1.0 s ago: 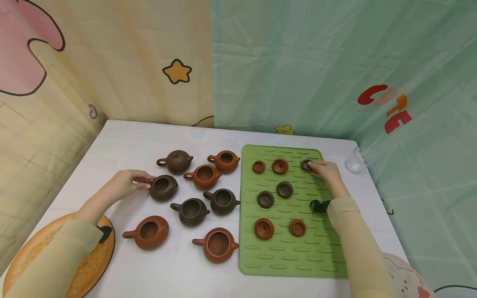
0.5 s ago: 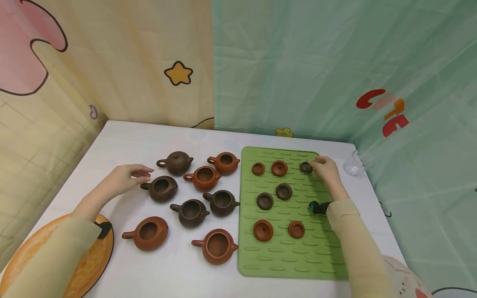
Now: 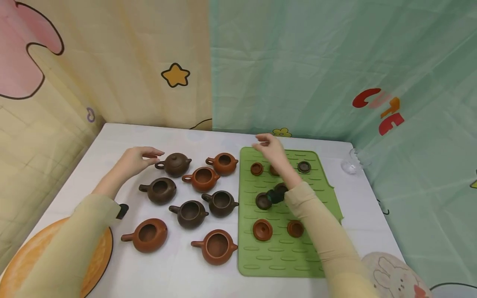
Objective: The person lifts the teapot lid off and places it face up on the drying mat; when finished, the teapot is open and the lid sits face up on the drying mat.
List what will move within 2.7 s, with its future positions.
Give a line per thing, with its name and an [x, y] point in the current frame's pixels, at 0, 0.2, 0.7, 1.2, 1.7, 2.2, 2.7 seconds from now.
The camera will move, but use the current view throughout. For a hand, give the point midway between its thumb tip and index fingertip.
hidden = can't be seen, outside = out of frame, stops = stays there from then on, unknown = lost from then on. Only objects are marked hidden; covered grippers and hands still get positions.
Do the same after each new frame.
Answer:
dark brown domed teapot lid: [175, 161] [175, 161] [175, 161] [173, 159] [181, 152] [271, 160] [310, 178]
right hand: [252, 140] [214, 143] [170, 154] [170, 158] [183, 150] [274, 156] [315, 170]

